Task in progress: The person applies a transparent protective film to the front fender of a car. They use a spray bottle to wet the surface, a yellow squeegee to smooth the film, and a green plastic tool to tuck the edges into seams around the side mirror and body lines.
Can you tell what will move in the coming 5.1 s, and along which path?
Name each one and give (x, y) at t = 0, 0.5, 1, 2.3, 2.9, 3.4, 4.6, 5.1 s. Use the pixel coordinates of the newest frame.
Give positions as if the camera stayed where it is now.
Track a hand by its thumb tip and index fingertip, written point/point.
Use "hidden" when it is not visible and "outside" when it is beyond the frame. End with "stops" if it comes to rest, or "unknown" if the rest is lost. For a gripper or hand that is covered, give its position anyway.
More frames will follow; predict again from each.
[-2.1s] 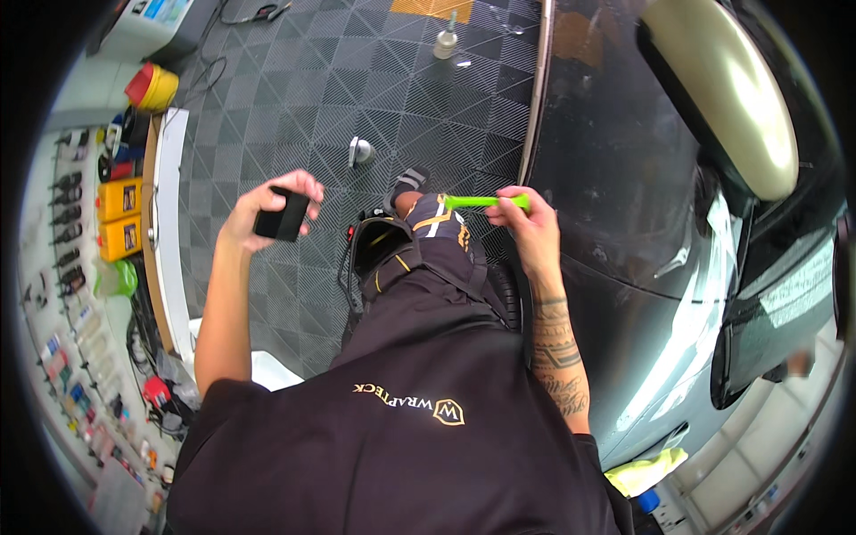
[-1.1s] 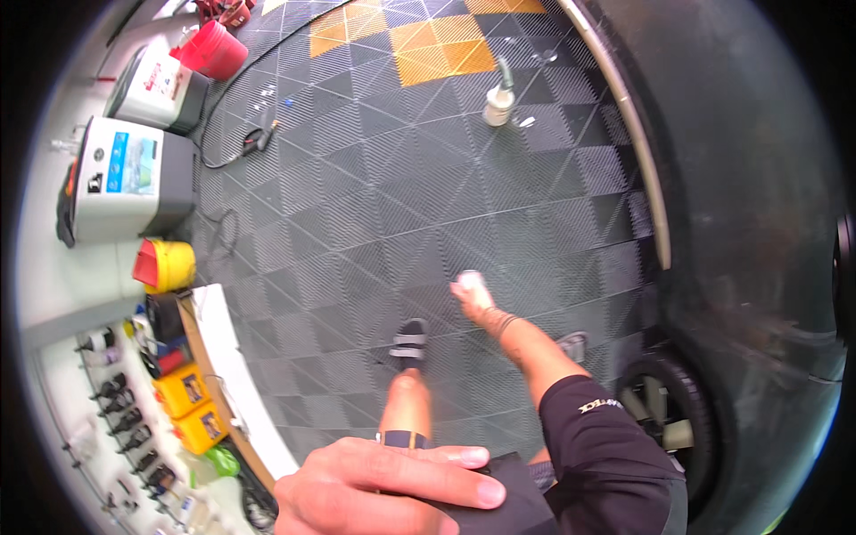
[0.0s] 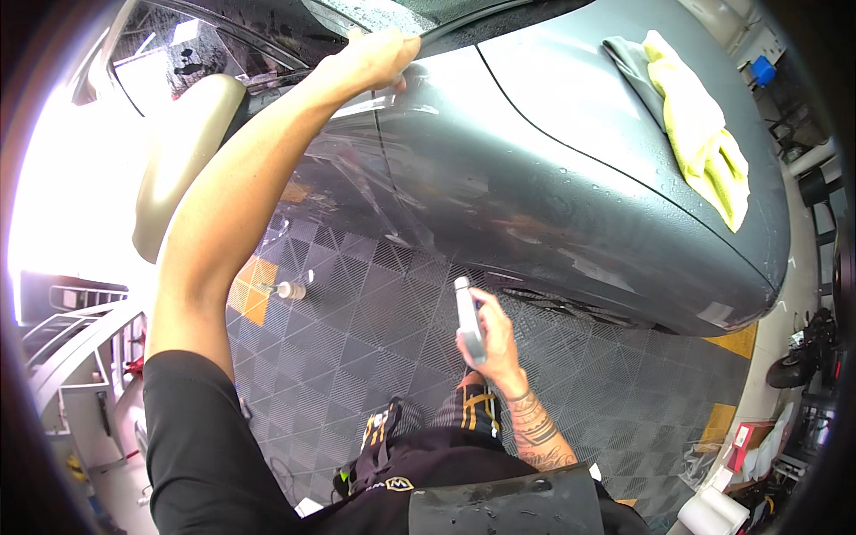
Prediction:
spray bottle with gray trigger: (471, 329) (492, 316) (442, 315) (529, 423) (548, 403) (524, 358) hidden hidden
transparent protective film: (368, 167) (342, 196) (312, 215) (309, 223) (356, 160) (392, 102) (335, 206) (333, 193)
left hand: (392, 90)/(404, 53) (326, 168)/(332, 169) (260, 273)/(267, 269) (251, 286)/(259, 269) (359, 79)/(344, 79) outside (192, 89)/(177, 84) (431, 195)/(390, 202)
right hand: (458, 330)/(477, 324) (483, 306)/(500, 272) (438, 324)/(432, 273) (547, 434)/(534, 396) (545, 408)/(543, 384) (501, 377)/(515, 365) (406, 98)/(411, 92) (381, 92)/(395, 96)

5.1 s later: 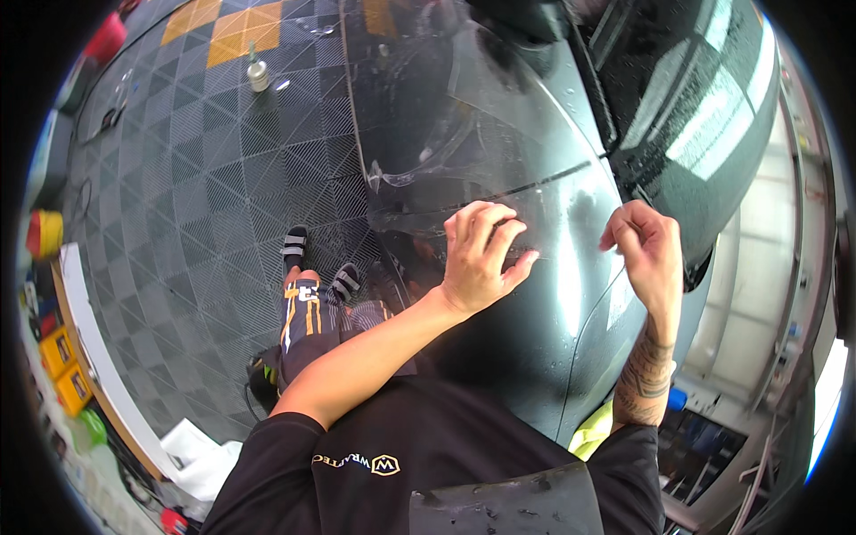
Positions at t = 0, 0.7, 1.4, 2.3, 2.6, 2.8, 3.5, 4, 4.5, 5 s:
black squeegee: (506, 506) (506, 506) (506, 506) (506, 506) (506, 506) (506, 506) (532, 441) hidden hidden hidden
transparent protective film: (481, 140) (463, 157) (458, 158) (454, 154) (461, 152) (466, 152) (461, 147) (463, 150) (489, 132) (464, 139)
left hand: (528, 250)/(518, 226) (420, 228)/(420, 223) (367, 229)/(363, 230) (435, 233)/(439, 223) (446, 237)/(445, 227) (452, 251)/(447, 235) (336, 413)/(347, 422) (280, 374)/(282, 362) (279, 360)/(280, 366) (279, 366)/(281, 369)
right hand: (616, 222)/(611, 229) (604, 150)/(610, 217) (612, 163)/(621, 223) (625, 164)/(635, 223) (631, 169)/(641, 220) (631, 170)/(641, 219) (636, 174)/(645, 216) (648, 171)/(657, 212) (626, 169)/(636, 200) (630, 168)/(625, 140)

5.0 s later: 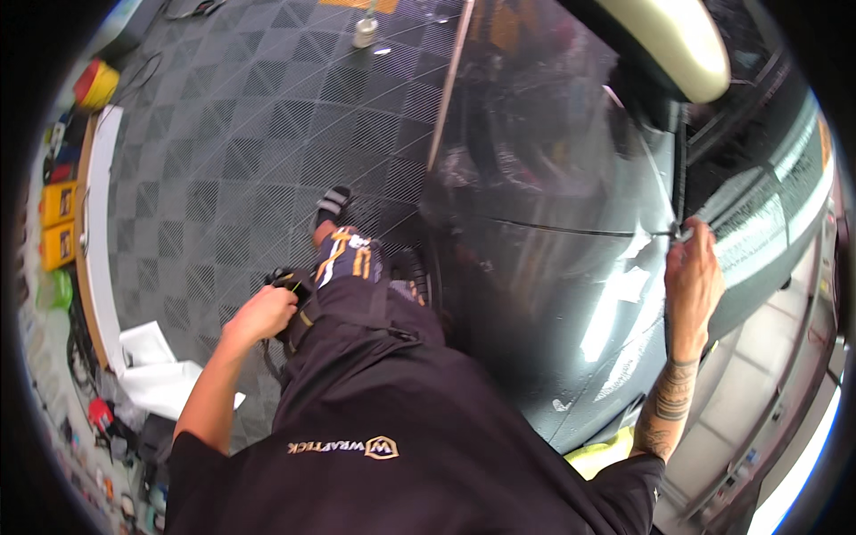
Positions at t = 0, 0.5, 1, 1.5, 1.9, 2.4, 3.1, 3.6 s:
transparent protective film: (555, 167) (556, 162) (537, 174) (541, 170) (556, 163) (579, 159) (573, 167) (568, 171)
yellow squeegee: hidden hidden hidden (296, 314) (340, 367) (523, 476) (496, 499) (496, 499)
left hand: (291, 309)/(290, 313) (289, 310)/(288, 312) (291, 308)/(297, 300) (278, 338)/(290, 326) (258, 368)/(226, 312) (514, 486)/(526, 443) (538, 272)/(554, 245) (501, 256)/(506, 251)
right hand: (681, 243)/(686, 219) (670, 168)/(671, 176) (668, 178)/(680, 187) (675, 176)/(678, 189) (667, 185)/(670, 190) (667, 195)/(664, 228) (684, 199)/(673, 249) (678, 205)/(680, 250)

